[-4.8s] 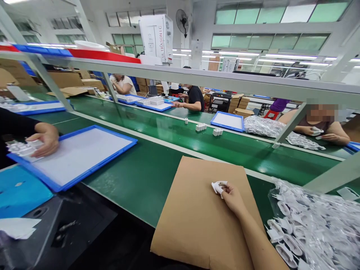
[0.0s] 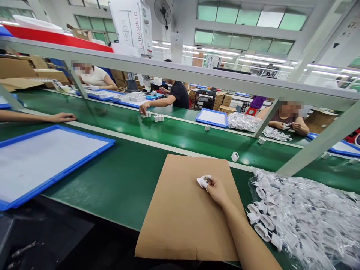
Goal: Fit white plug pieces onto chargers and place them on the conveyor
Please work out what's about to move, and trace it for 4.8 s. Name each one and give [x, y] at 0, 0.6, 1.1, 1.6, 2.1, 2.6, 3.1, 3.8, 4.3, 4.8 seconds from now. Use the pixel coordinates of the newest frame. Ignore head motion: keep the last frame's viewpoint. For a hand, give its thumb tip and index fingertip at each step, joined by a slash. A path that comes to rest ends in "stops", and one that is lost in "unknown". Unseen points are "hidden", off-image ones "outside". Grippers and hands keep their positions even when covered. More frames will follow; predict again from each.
handful of white plug pieces: [204, 181] [204, 182] [202, 182] [205, 182] [205, 182] [218, 174] [216, 174] [209, 177] [210, 174] [208, 181]
white charger: [235, 156] [235, 156] [235, 156] [235, 156] [235, 156] [223, 156] [209, 177] [202, 176] [206, 179] [195, 145]
right hand: [201, 183]/[200, 180] [202, 185]/[201, 181] [200, 184]/[200, 181] [201, 183]/[202, 182] [199, 182]/[201, 182] [216, 172]/[215, 170] [213, 175]/[213, 172] [214, 183]/[207, 180] [212, 182]/[207, 173] [206, 181]/[204, 177]

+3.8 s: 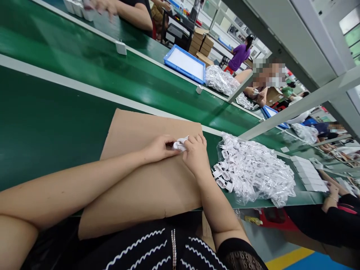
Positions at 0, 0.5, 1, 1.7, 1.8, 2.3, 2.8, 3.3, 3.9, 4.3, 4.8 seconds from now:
white charger: [177, 146] [181, 148] [164, 99] [144, 91] stops
left hand: [182, 152]/[178, 149] [183, 152]/[179, 149] [168, 104]/[163, 102] [187, 143]/[187, 144] [187, 142]/[187, 144] [185, 137]/[185, 143] [183, 138]/[183, 145] stops
right hand: [187, 149]/[179, 145] [185, 148]/[181, 138] [178, 147]/[176, 142] [182, 146]/[182, 153] [182, 147]/[183, 153] [183, 142]/[181, 153] [182, 140]/[181, 153] [180, 142]/[180, 152] [180, 144]/[181, 152] [177, 149]/[177, 152] [178, 150]/[176, 151]

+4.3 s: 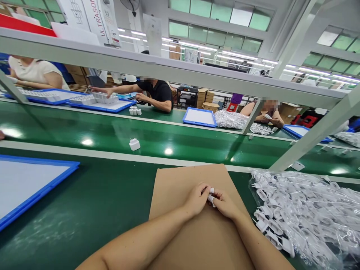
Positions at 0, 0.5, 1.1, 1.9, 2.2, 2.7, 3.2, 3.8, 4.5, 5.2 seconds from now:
handful of white plug pieces: [211, 197] [211, 197] [210, 197] [211, 197] [211, 197] [211, 197] [211, 197] [210, 197] [243, 193] [238, 188]
left hand: [209, 187]/[212, 191] [210, 187]/[212, 192] [210, 187]/[212, 193] [210, 188]/[211, 193] [210, 188]/[211, 193] [210, 188]/[211, 194] [211, 188]/[211, 193] [210, 188]/[212, 193] [210, 193]/[210, 192] [212, 197]/[213, 197]
right hand: [207, 199]/[208, 201] [208, 200]/[206, 201] [203, 201]/[201, 199] [204, 200]/[201, 199] [203, 201]/[201, 198] [203, 200]/[202, 199] [204, 201]/[202, 199] [205, 201]/[202, 199] [245, 192]/[253, 188] [260, 188]/[264, 186]

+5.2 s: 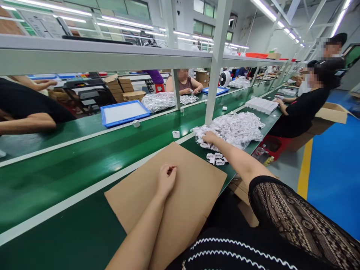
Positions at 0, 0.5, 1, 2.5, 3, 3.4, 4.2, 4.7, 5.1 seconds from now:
handful of white plug pieces: [191, 148] [187, 147] hidden [171, 164] [168, 168] [168, 169] [169, 169] [184, 155] [182, 154]
white charger: [176, 134] [176, 134] [176, 134] [164, 176] [160, 177] [159, 177] [160, 177] [156, 165] [124, 156]
left hand: [175, 167]/[176, 167] [175, 168]/[176, 168] [170, 167]/[169, 166] [174, 175]/[169, 173] [174, 175]/[170, 175] [173, 175]/[170, 176] [174, 175]/[171, 175] [162, 166]/[158, 168] [128, 158]/[123, 159]
right hand: [204, 138]/[206, 136] [189, 146]/[187, 143] unknown

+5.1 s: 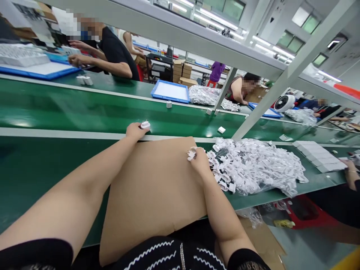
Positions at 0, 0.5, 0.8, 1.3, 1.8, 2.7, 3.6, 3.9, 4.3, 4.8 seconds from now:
handful of white plug pieces: [192, 154] [180, 156] [181, 155] [176, 153] [174, 155] [178, 154] [188, 148] [184, 151] [175, 154] [181, 152]
white charger: [145, 126] [139, 124] [167, 151] [164, 151] [164, 151] [140, 120] [120, 123] stops
white charger: [222, 130] [222, 130] [222, 130] [222, 130] [222, 130] [222, 130] [177, 144] [170, 160] [166, 159] [164, 161]
left hand: [149, 129]/[145, 128] [143, 127]/[140, 125] [169, 153]/[169, 148] [170, 156]/[171, 150] [169, 156]/[168, 156] [144, 121]/[131, 111] [177, 148]/[175, 141] [173, 164]/[171, 153] [174, 162]/[174, 158] [171, 170]/[173, 158]
right hand: [191, 158]/[190, 150] [180, 160]/[176, 154] [177, 156]/[177, 152] [177, 156]/[170, 151] [175, 158]/[171, 159] [173, 153]/[174, 150] [185, 147]/[185, 145] [178, 150]/[180, 147] [174, 157]/[169, 153] [176, 151]/[178, 148]

